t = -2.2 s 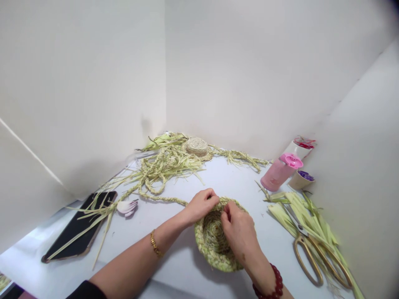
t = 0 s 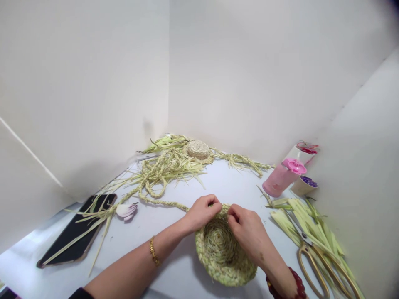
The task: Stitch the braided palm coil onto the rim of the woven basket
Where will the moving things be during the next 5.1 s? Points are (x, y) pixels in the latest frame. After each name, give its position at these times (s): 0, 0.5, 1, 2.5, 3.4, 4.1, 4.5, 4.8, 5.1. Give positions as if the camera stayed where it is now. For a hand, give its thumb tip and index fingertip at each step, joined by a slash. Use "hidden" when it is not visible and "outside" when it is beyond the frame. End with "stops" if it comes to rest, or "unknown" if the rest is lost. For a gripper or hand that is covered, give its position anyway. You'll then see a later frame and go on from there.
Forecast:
metal sewing needle: (226, 213) (227, 218) (225, 215) (225, 216) (225, 218) (226, 191) (227, 177) (228, 165) hidden
right hand: (235, 217)/(232, 223) (233, 223)/(233, 231) (230, 221)/(229, 228) (230, 221)/(226, 223) (230, 221)/(230, 227) (230, 218)/(229, 226) (224, 207)/(225, 210) (229, 164)/(230, 170) (300, 103)/(297, 103)

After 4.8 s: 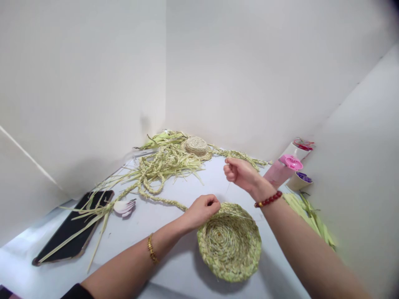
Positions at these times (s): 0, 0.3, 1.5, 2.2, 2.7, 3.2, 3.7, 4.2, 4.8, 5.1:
metal sewing needle: (226, 161) hidden hidden (259, 186) hidden hidden hidden hidden hidden hidden
left hand: (220, 206)/(218, 212) (219, 206)/(217, 212) (220, 207)/(219, 211) (223, 210)/(222, 215) (224, 211)/(226, 215) (222, 211)/(223, 216) (220, 210)/(219, 214) (221, 209)/(220, 213) (225, 201)/(222, 204) (223, 198)/(218, 205)
right hand: (228, 161)/(229, 167) (299, 100)/(296, 99) (257, 155)/(256, 156) (255, 196)/(254, 202) (232, 201)/(225, 202) (232, 177)/(233, 184) (244, 158)/(244, 159) (231, 210)/(238, 215) (242, 207)/(245, 217) (240, 207)/(248, 217)

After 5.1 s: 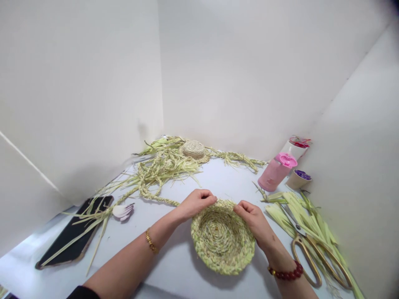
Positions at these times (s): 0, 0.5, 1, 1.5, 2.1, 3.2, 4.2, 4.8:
left hand: (217, 199)/(212, 206) (215, 201)/(212, 207) (214, 201)/(212, 207) (214, 202)/(213, 208) (212, 203)/(212, 208) (212, 204)/(212, 209) stops
right hand: (235, 207)/(243, 217) (249, 202)/(242, 201) (225, 213)/(224, 218) (223, 213)/(222, 219) (221, 215)/(221, 220) (224, 216)/(222, 224) (235, 145)/(237, 152) (220, 205)/(220, 207)

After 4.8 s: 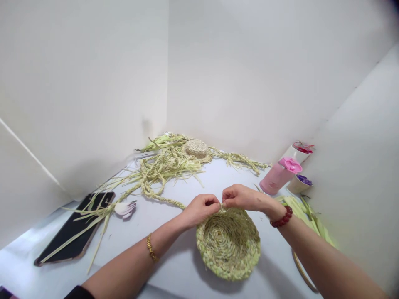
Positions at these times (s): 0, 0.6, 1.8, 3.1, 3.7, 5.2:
left hand: (219, 208)/(218, 213) (218, 209)/(217, 213) (219, 208)/(218, 213) (221, 200)/(218, 204) (220, 201)/(218, 207) (219, 202)/(218, 208)
right hand: (226, 207)/(225, 209) (288, 125)/(289, 126) (231, 179)/(233, 184) (244, 220)/(247, 229) (230, 210)/(236, 212) (231, 216)/(230, 222)

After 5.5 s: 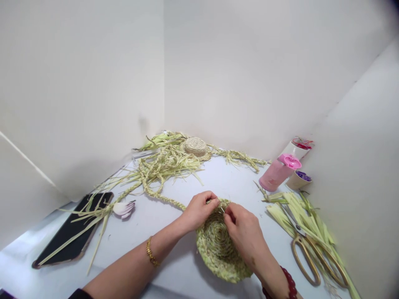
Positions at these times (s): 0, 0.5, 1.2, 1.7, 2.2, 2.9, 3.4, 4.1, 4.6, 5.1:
right hand: (230, 214)/(230, 221) (227, 215)/(227, 221) (223, 213)/(222, 217) (224, 211)/(223, 219) (223, 210)/(221, 216) (223, 212)/(222, 221) (219, 197)/(218, 202) (245, 153)/(244, 157) (225, 197)/(222, 193) (282, 125)/(286, 129)

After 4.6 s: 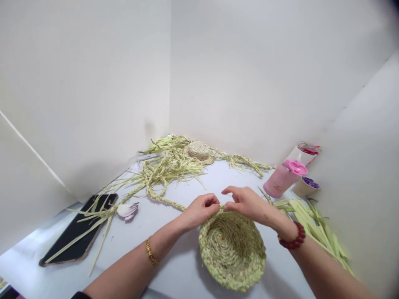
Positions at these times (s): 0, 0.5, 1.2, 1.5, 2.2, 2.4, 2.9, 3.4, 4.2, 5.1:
woven palm basket: (233, 248) (232, 249) (233, 249) (233, 247) (227, 249) (229, 250) (229, 254) (229, 256) (228, 255) (224, 255)
left hand: (220, 209)/(218, 211) (219, 209)/(217, 212) (219, 210)/(219, 212) (219, 209)/(218, 211) (233, 207)/(231, 208) (235, 202)/(234, 209) (225, 204)/(216, 209) (227, 205)/(216, 211) (222, 208)/(220, 214) (219, 209)/(219, 214)
right hand: (228, 201)/(224, 198) (287, 130)/(290, 134) (226, 204)/(229, 206) (227, 196)/(228, 201) (249, 227)/(253, 240) (245, 218)/(251, 223) (232, 217)/(242, 221) (233, 217)/(242, 222) (250, 211)/(243, 209) (230, 222)/(229, 229)

